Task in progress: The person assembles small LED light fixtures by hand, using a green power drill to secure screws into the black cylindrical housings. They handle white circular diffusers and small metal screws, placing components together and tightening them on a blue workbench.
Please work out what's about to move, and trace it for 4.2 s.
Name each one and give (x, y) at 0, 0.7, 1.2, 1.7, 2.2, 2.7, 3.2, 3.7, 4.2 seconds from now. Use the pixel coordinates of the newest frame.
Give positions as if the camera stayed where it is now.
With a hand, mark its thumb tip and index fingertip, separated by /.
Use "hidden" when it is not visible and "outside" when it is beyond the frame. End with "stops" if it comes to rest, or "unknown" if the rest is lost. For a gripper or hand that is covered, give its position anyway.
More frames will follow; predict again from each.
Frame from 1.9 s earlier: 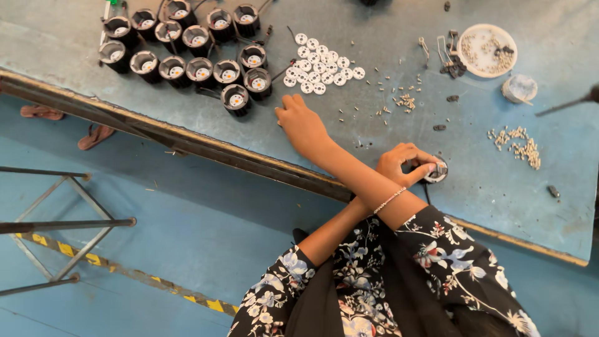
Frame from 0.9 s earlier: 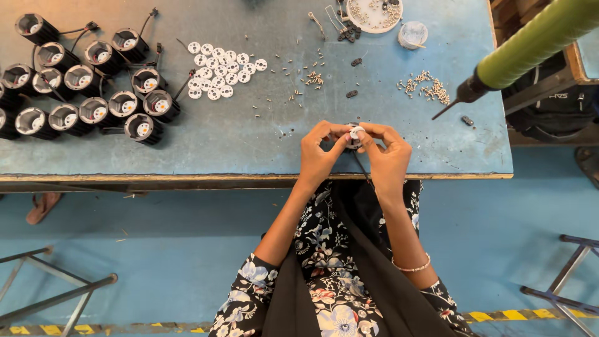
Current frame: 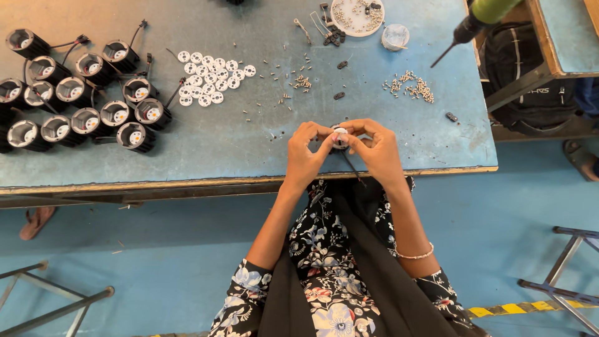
white circular LED disc: (341, 135) (344, 131) (343, 130) (345, 130) (345, 131) (346, 131) (347, 131) (351, 128) (354, 129)
left hand: (335, 136)/(332, 134) (339, 134)/(336, 130) (338, 133)/(333, 131) (342, 132)/(339, 130) (343, 129)/(341, 127) (341, 134)/(335, 119) (341, 131)/(334, 114) (345, 131)/(342, 121) (349, 133)/(348, 126)
right hand: (343, 136)/(341, 128) (350, 134)/(348, 131) (351, 135)/(347, 132) (351, 132)/(349, 130) (352, 133)/(350, 131) (356, 134)/(355, 130) (359, 135)/(356, 132) (356, 130)/(353, 125) (361, 132)/(357, 127)

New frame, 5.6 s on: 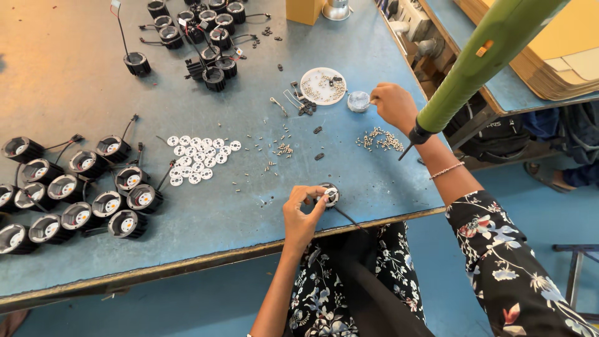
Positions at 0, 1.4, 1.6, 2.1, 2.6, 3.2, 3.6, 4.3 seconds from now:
thin paste applicator stick: (368, 103) hidden hidden (367, 103) (442, 131) (336, 187) (334, 192) (336, 197)
left hand: (327, 197)/(323, 191) (324, 198)/(320, 192) (322, 196)/(319, 191) (320, 194)/(317, 187) (319, 193)/(316, 186) (318, 192)/(304, 177) stops
right hand: (375, 101)/(373, 100) (366, 92)/(368, 86) (370, 90)/(375, 84) (381, 101)/(379, 104) (457, 128)/(451, 131) (354, 182)/(348, 183) (350, 189)/(344, 189) (355, 203)/(343, 193)

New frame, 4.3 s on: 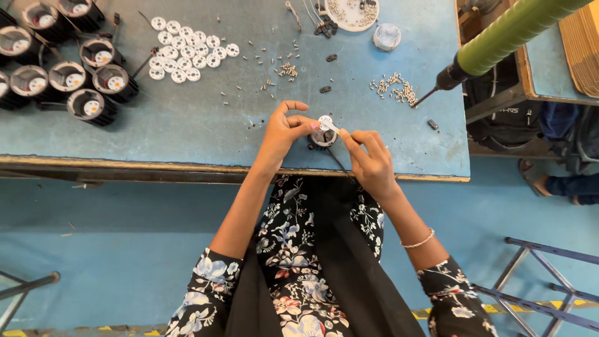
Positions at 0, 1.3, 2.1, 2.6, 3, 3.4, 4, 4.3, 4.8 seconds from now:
thin paste applicator stick: (335, 129) (338, 119) (332, 134) (337, 125) (334, 129) (337, 125) (336, 125) (340, 123) (390, 41)
right hand: (351, 144)/(343, 129) (347, 123)/(345, 115) (344, 155)/(336, 141) (345, 132)/(342, 124) (345, 140)/(341, 130) (348, 130)/(346, 123) (348, 133)/(346, 127) (354, 131)/(352, 126) (389, 48)/(389, 46)

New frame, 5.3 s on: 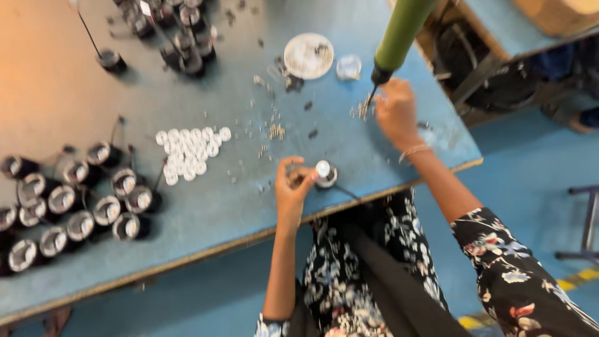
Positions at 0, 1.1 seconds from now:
left hand: (316, 176)/(302, 164) (321, 185)/(315, 177)
right hand: (380, 99)/(378, 87) (338, 175)/(332, 170)

